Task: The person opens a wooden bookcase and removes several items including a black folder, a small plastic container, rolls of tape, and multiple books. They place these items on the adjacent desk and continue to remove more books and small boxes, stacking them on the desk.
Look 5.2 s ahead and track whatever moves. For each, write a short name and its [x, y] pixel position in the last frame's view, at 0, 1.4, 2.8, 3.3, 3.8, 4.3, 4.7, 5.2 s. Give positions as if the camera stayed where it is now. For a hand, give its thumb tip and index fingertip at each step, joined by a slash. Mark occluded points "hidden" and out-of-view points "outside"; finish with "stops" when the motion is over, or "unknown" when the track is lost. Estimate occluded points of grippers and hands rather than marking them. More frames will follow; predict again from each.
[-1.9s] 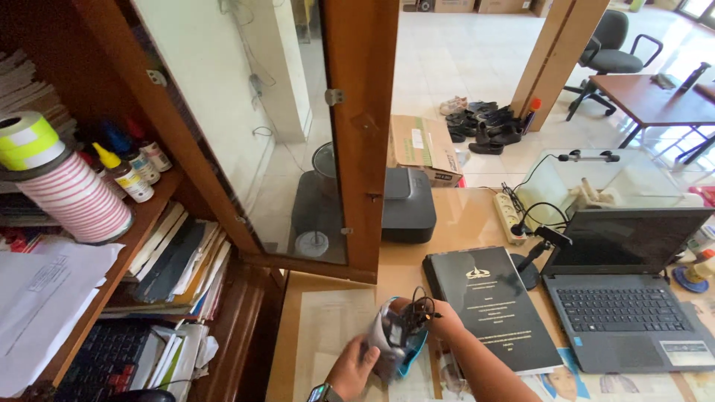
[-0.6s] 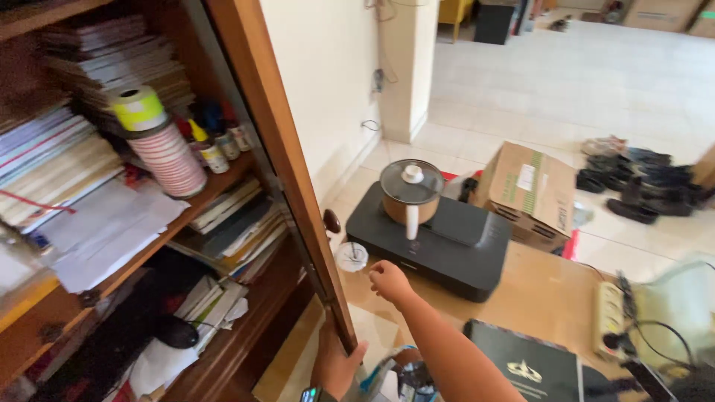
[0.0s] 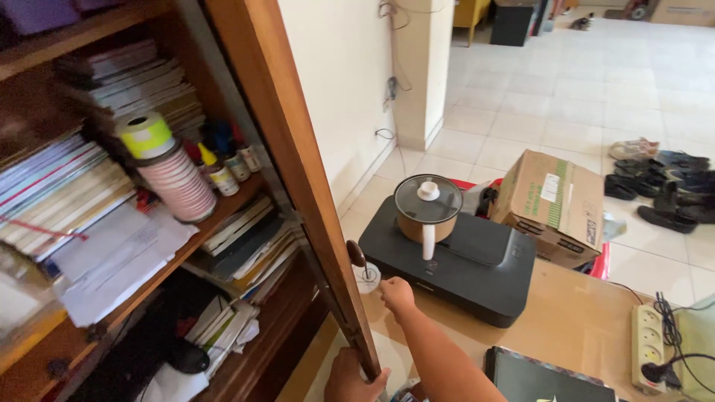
blue plastic container stuffed with packets and cables: [409, 394] [409, 394] [409, 394] outside [446, 370] [454, 364] stops
wood-framed glass bookcase door: [296, 179] [357, 148] [339, 145] stops
clear plastic cup with black straw: [365, 278] [540, 323] [554, 313] stops
left hand: [386, 375]/[370, 364] [439, 320]/[426, 326] [436, 332]/[433, 313] outside/[388, 389] [428, 371]/[411, 346] [437, 365]/[420, 345] [402, 360]/[385, 335] [231, 318]/[210, 286]
right hand: [382, 285]/[383, 289] [567, 347]/[557, 347] [546, 338]/[542, 344] outside [453, 401]/[487, 387] [475, 382]/[497, 363] [467, 369]/[484, 340] [274, 301]/[269, 275]

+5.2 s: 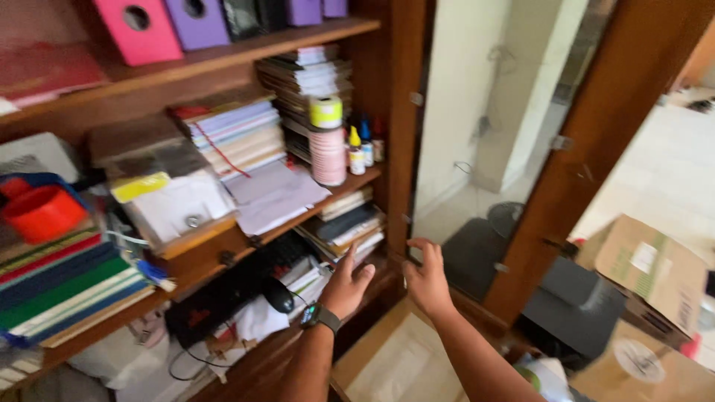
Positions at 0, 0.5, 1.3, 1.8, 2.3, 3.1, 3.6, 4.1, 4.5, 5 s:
pink striped spool topped with yellow tape roll: [327, 143] [327, 143] [329, 140] [315, 118] [409, 213] [443, 294] [433, 272] [428, 271] [422, 276] [416, 265]
left hand: [370, 269]/[352, 242] [321, 179]/[301, 150] [331, 138]/[297, 109] [322, 117]/[279, 83] [416, 215]/[386, 173] [445, 304]/[434, 264] [434, 278]/[428, 255] [430, 288]/[418, 251] [411, 289]/[401, 249] [363, 226]/[352, 194]
right hand: [410, 264]/[413, 242] [328, 184]/[348, 167] [329, 188]/[334, 160] [347, 192]/[355, 162] [414, 274]/[427, 252] [431, 293]/[458, 279] [422, 274]/[448, 266] [417, 275]/[444, 265] [411, 282]/[451, 270] [375, 222]/[397, 210]

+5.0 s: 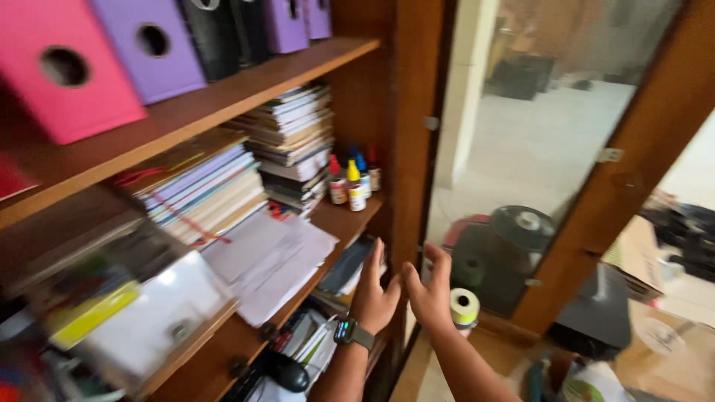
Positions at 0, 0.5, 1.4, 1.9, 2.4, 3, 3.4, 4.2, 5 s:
book stack with orange cartoon cover and red ribbons: [190, 173] [190, 173] [190, 173] [205, 168] [203, 175] [208, 172] [216, 170] [261, 186] [463, 395]
left hand: [399, 276]/[376, 240] [284, 230]/[240, 201] [233, 207]/[170, 203] [232, 210]/[172, 208] [239, 198]/[180, 196] [249, 223]/[198, 212] [246, 236]/[204, 221] [280, 312]/[290, 301] [412, 377]/[426, 356]
right hand: [408, 267]/[429, 246] [302, 226]/[304, 206] [217, 152]/[228, 166] [210, 149]/[248, 167] [221, 174]/[216, 179] [244, 168]/[232, 180] [233, 158]/[259, 174] [298, 187]/[290, 177] [503, 388]/[482, 348]

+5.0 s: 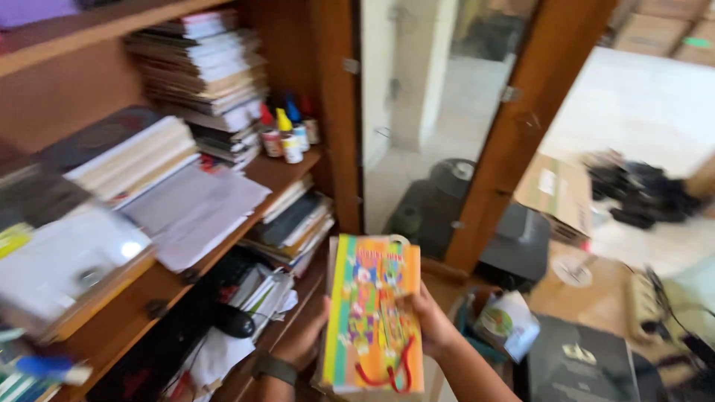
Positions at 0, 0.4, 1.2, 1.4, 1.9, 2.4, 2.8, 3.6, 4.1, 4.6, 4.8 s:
book stack with orange cartoon cover and red ribbons: [374, 313] [421, 351] [436, 330] [436, 328] [441, 320] [442, 314] [442, 314] hidden hidden hidden hidden
left hand: [327, 299]/[348, 285] [405, 347]/[405, 322] [423, 328]/[413, 311] [416, 344]/[407, 330] [416, 340]/[415, 333] [406, 343]/[388, 314] [352, 289]/[350, 269] [174, 206]/[176, 190] [198, 136]/[189, 116] [221, 108]/[202, 81] [226, 112]/[207, 81]
right hand: [402, 301]/[393, 274] [443, 347]/[450, 333] [454, 345]/[458, 332] [451, 370]/[459, 356] [445, 371]/[461, 355] [453, 372]/[475, 364] [372, 302]/[377, 285] [185, 142]/[184, 124] [230, 75]/[234, 65] [244, 78]/[243, 67] [238, 90]/[241, 69]

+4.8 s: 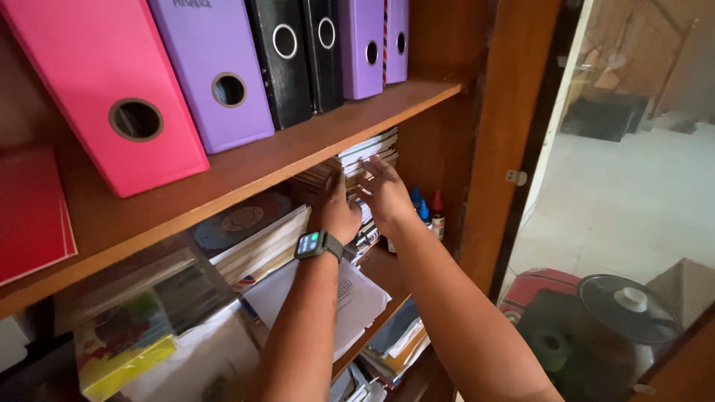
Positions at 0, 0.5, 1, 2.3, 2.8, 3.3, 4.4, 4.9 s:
book stack with pink cartoon and green covers: [360, 156] [360, 156] [356, 151] [357, 154] [373, 164] [374, 164] [429, 318] outside
left hand: [352, 204]/[337, 170] [349, 210]/[338, 171] [348, 210]/[333, 170] [338, 217]/[316, 179] [366, 197]/[332, 184] [363, 202]/[328, 189] [326, 310]/[302, 281] outside
right hand: [369, 182]/[373, 158] [379, 166]/[376, 165] [382, 167]/[375, 164] [361, 127]/[398, 147] [389, 170]/[423, 180] [392, 169]/[384, 170] [501, 341]/[467, 306] outside

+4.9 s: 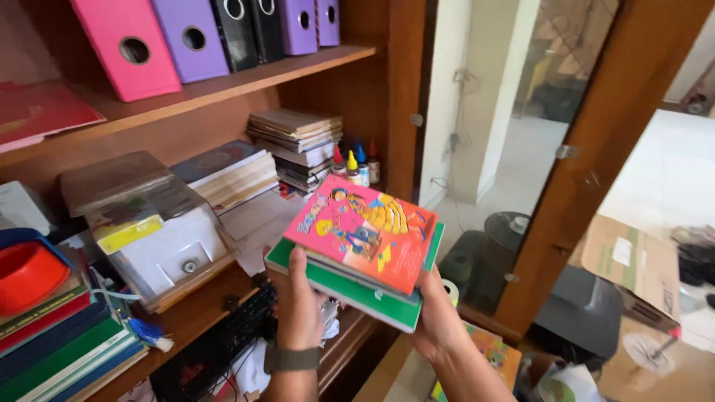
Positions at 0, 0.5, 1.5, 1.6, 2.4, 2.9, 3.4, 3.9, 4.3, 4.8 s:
book stack with pink cartoon and green covers: [360, 246] [387, 366] outside outside [395, 395] [400, 367] [406, 363] [403, 369] stops
left hand: [297, 251]/[279, 244] [329, 378]/[319, 348] outside outside [371, 382]/[354, 357] [384, 344]/[386, 328] [392, 340]/[396, 336] [387, 345]/[384, 330] [392, 351]/[384, 338] [387, 356]/[384, 354]
right hand: [410, 264]/[405, 244] [432, 393]/[438, 359] outside outside outside [394, 395]/[389, 389] [396, 387]/[393, 387] outside [413, 385]/[429, 393] [414, 389]/[437, 389]

